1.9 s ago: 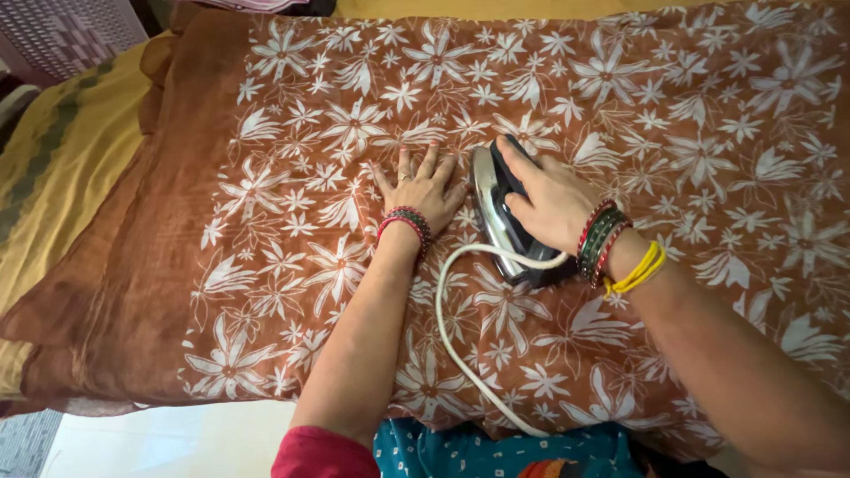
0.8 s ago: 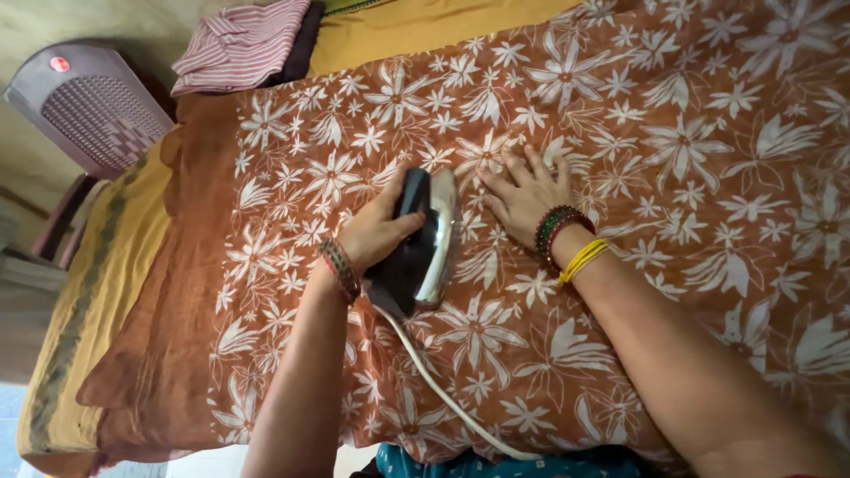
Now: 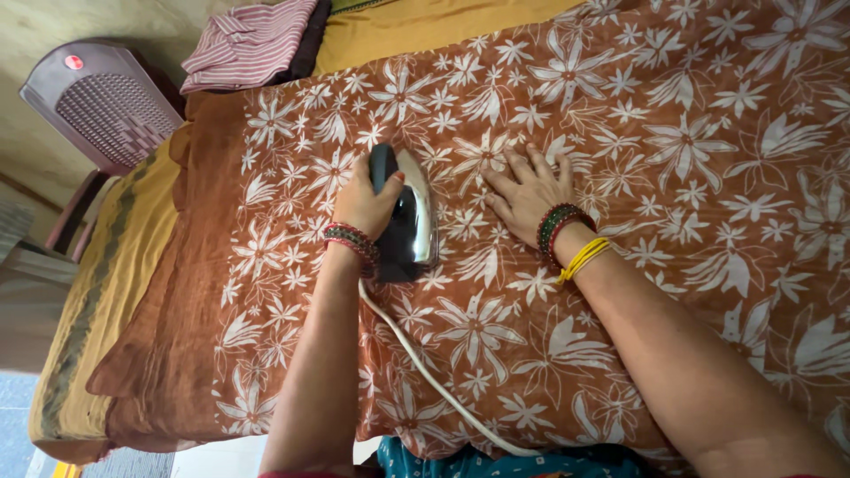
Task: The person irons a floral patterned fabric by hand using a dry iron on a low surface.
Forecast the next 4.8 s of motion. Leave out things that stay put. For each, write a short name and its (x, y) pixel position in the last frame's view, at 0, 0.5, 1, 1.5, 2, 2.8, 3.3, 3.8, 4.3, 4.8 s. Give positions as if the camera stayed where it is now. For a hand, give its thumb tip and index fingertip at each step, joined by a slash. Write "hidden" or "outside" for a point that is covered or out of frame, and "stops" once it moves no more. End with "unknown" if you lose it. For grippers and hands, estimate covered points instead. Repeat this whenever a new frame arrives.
black and chrome dry iron: (400, 215) (410, 213) (411, 217) (382, 235) (465, 283) (481, 264) (541, 243) (552, 211) (548, 209) (644, 221)
left hand: (398, 170)/(362, 149) (402, 171)/(368, 166) (414, 188)/(393, 158) (349, 206)/(319, 198) (438, 271)/(451, 240) (493, 249)/(455, 216) (549, 227)/(551, 195) (464, 198)/(451, 183) (463, 229)/(442, 192) (460, 229)/(439, 194)
right hand: (489, 197)/(483, 169) (490, 197)/(486, 168) (499, 188)/(494, 161) (499, 192)/(493, 164) (532, 153)/(532, 128) (568, 150)/(565, 136) (648, 166)/(637, 158) (608, 194)/(616, 150) (526, 243)/(534, 200) (652, 268)/(647, 228)

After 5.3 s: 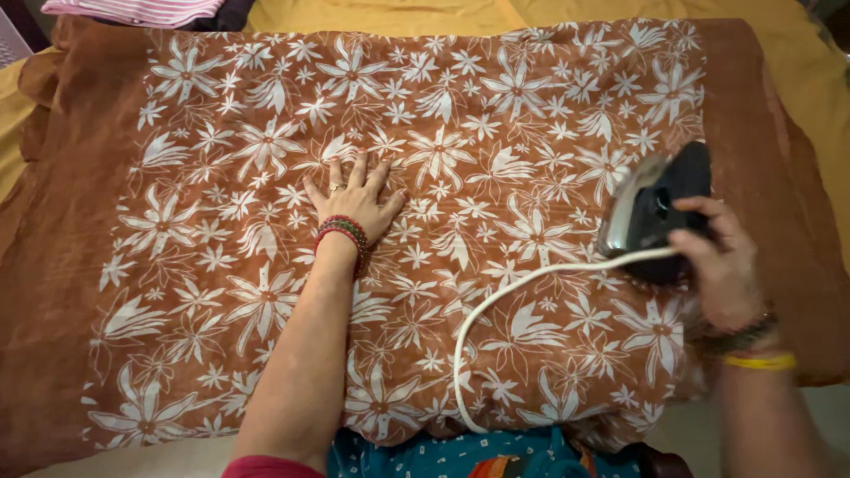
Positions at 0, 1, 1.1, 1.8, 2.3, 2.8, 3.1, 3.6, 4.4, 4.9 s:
black and chrome dry iron: (656, 215) (703, 192) (699, 193) (670, 185) (701, 184) (719, 179) (710, 186) (669, 200) (619, 187) (588, 187)
left hand: (403, 196)/(387, 160) (483, 190)/(461, 145) (548, 207)/(530, 159) (590, 235)/(587, 174) (591, 231)/(573, 166) (593, 228)/(578, 167) (588, 229)/(574, 168) (590, 226)/(574, 168) (593, 237)/(589, 150) (608, 258)/(611, 163)
right hand: (678, 235)/(678, 212) (724, 199)/(735, 166) (731, 205)/(743, 167) (712, 192)/(747, 161) (716, 193)/(766, 161) (745, 192)/(787, 157) (736, 174)/(779, 159) (708, 201)/(713, 159) (671, 182)/(672, 173) (649, 194)/(652, 177)

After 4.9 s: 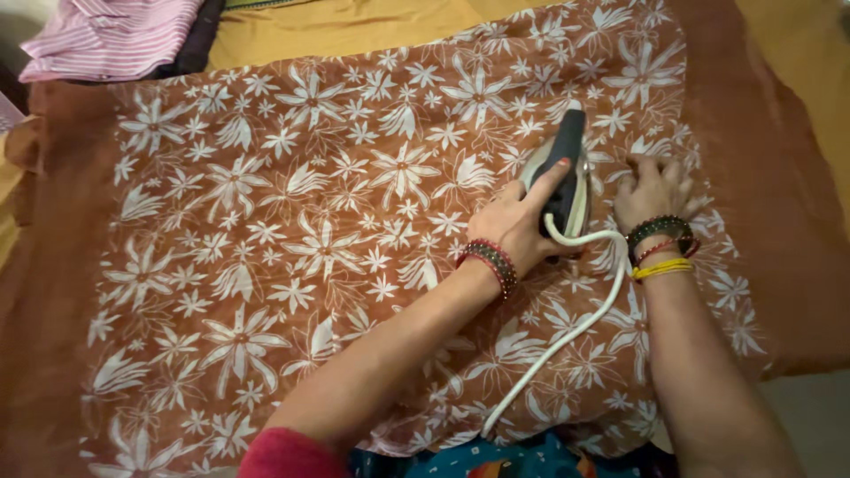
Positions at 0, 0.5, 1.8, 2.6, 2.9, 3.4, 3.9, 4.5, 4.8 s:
black and chrome dry iron: (559, 183) (537, 224) (438, 212) (417, 206) (400, 223) (382, 220) (319, 213) (306, 231) (221, 233)
left hand: (585, 254)/(573, 158) (510, 273)/(524, 193) (335, 225)/(312, 190) (88, 214)/(73, 208) (58, 251)/(19, 237) (272, 235)/(246, 197) (260, 228)/(233, 195) (315, 260)/(257, 209) (238, 239)/(162, 213)
right hand: (628, 179)/(629, 160) (626, 182)/(628, 166) (555, 189)/(557, 167) (443, 231)/(448, 164) (441, 228)/(426, 176) (420, 227)/(397, 181) (347, 232)/(331, 188) (358, 209)/(349, 199) (353, 211)/(349, 201)

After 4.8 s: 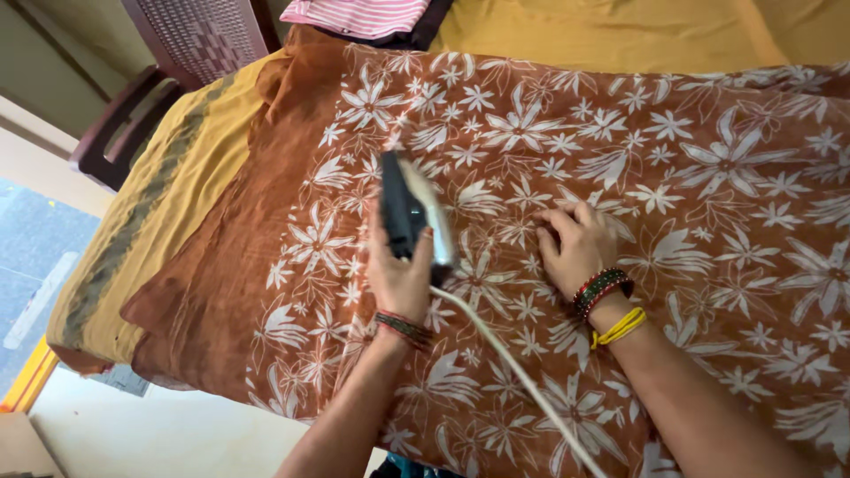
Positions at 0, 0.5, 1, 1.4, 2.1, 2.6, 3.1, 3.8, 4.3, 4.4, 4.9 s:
black and chrome dry iron: (413, 219) (420, 238) (360, 219) (369, 224) (349, 228) (319, 198) (282, 198) (308, 204) (378, 255) (378, 255) (363, 255)
left hand: (431, 234)/(377, 193) (401, 266)/(401, 206) (301, 213)/(272, 195) (302, 212)/(281, 190) (284, 202)/(262, 180) (303, 196)/(255, 177) (280, 208)/(245, 190) (310, 214)/(278, 194) (299, 206)/(310, 200) (317, 220)/(311, 202) (323, 225)/(311, 199)
right hand: (540, 230)/(539, 218) (538, 230)/(538, 218) (545, 229)/(544, 216) (402, 252)/(393, 193) (364, 234)/(333, 206) (354, 203)/(344, 172) (460, 248)/(466, 209) (462, 247)/(465, 205) (463, 244)/(471, 201) (459, 247)/(468, 201) (379, 249)/(357, 208)

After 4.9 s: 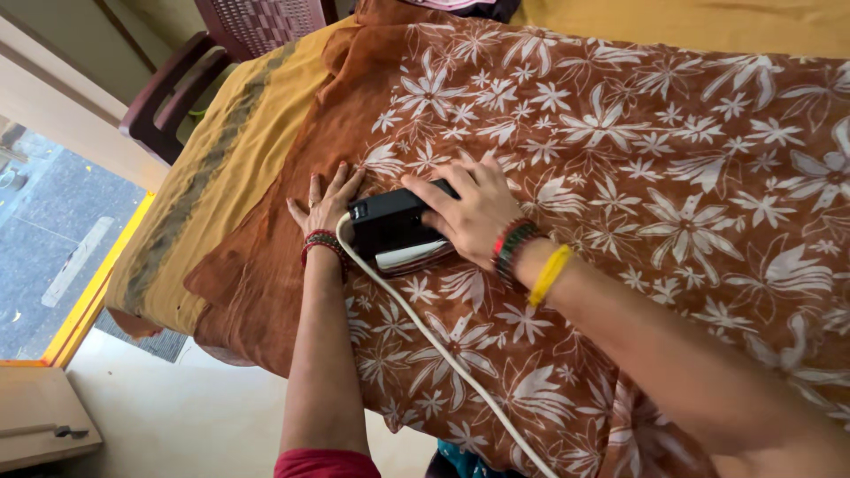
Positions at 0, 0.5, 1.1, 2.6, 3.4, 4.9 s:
black and chrome dry iron: (405, 226) (476, 216) (551, 274) (659, 286) (678, 276) outside
left hand: (369, 195)/(360, 168) (368, 194)/(360, 170) (380, 192)/(367, 163) (654, 306)/(649, 259) (598, 256)/(590, 209) (597, 246)/(588, 201)
right hand: (423, 219)/(406, 175) (500, 230)/(497, 179) (639, 306)/(635, 237) (759, 272)/(796, 226) outside outside

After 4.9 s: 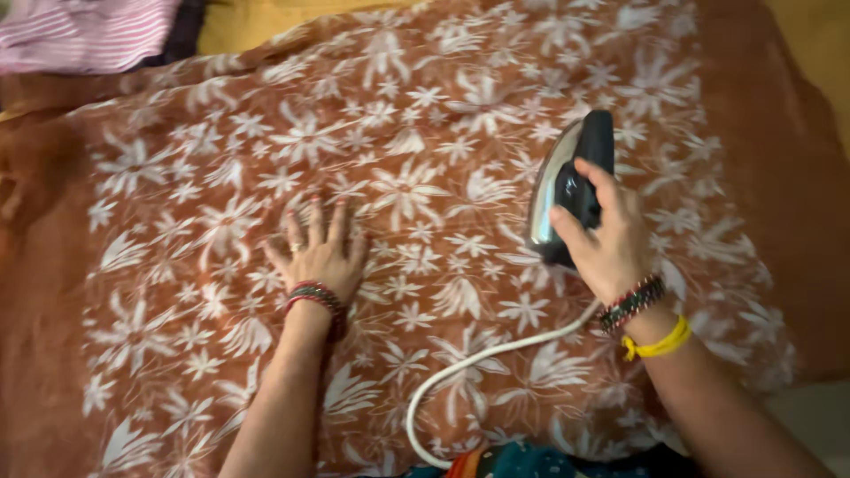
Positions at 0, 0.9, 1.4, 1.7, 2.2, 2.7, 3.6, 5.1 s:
black and chrome dry iron: (574, 191) (587, 179) (580, 176) (600, 183) (726, 164) (771, 158) (775, 144) (771, 183)
left hand: (365, 237)/(343, 201) (425, 216)/(401, 173) (457, 241)/(431, 188) (457, 243)/(433, 190) (460, 245)/(435, 189) (455, 242)/(432, 189) (816, 203)/(743, 148) (577, 268)/(570, 203)
right hand: (554, 215)/(576, 164) outside (553, 206)/(577, 151) (626, 220)/(612, 190) (728, 171)/(749, 139) (849, 150)/outside (834, 183)/(833, 177) (836, 184)/(835, 144)

